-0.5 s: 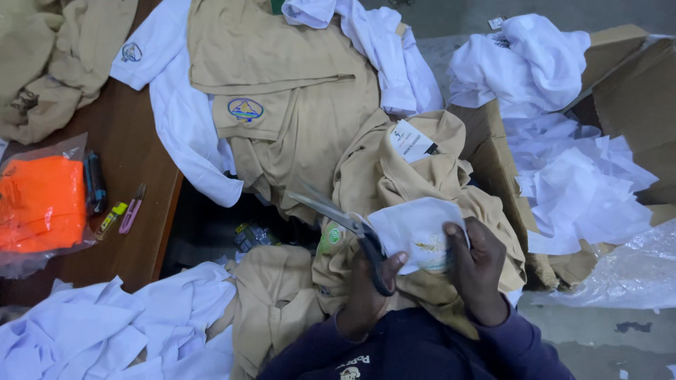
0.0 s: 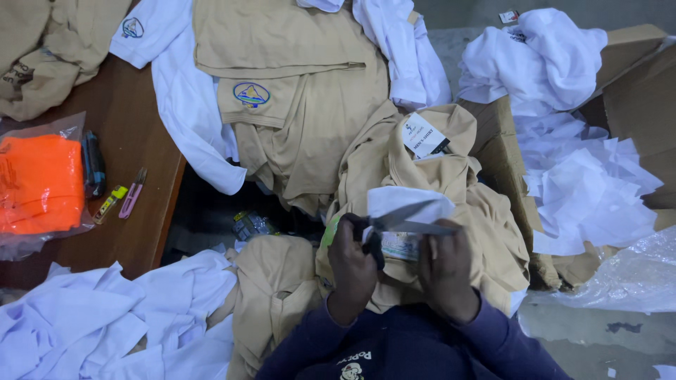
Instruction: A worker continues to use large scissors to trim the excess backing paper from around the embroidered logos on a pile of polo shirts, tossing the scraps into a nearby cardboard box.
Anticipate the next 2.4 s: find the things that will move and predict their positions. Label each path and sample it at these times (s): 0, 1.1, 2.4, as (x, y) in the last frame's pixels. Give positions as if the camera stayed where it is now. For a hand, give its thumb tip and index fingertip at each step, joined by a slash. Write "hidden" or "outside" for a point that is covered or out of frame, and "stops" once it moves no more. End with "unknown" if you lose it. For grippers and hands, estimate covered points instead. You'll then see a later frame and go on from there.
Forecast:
large black-handled scissors: (380, 224) (375, 292) (388, 279)
white backing paper: (410, 214) (450, 219) (445, 237)
beige polo shirt with hang tag: (428, 190) (418, 207) (415, 211)
left hand: (370, 231)/(362, 229) (354, 336)/(352, 325) (374, 315)/(365, 303)
right hand: (421, 235)/(431, 234) (447, 226)/(442, 237) (432, 250)/(436, 272)

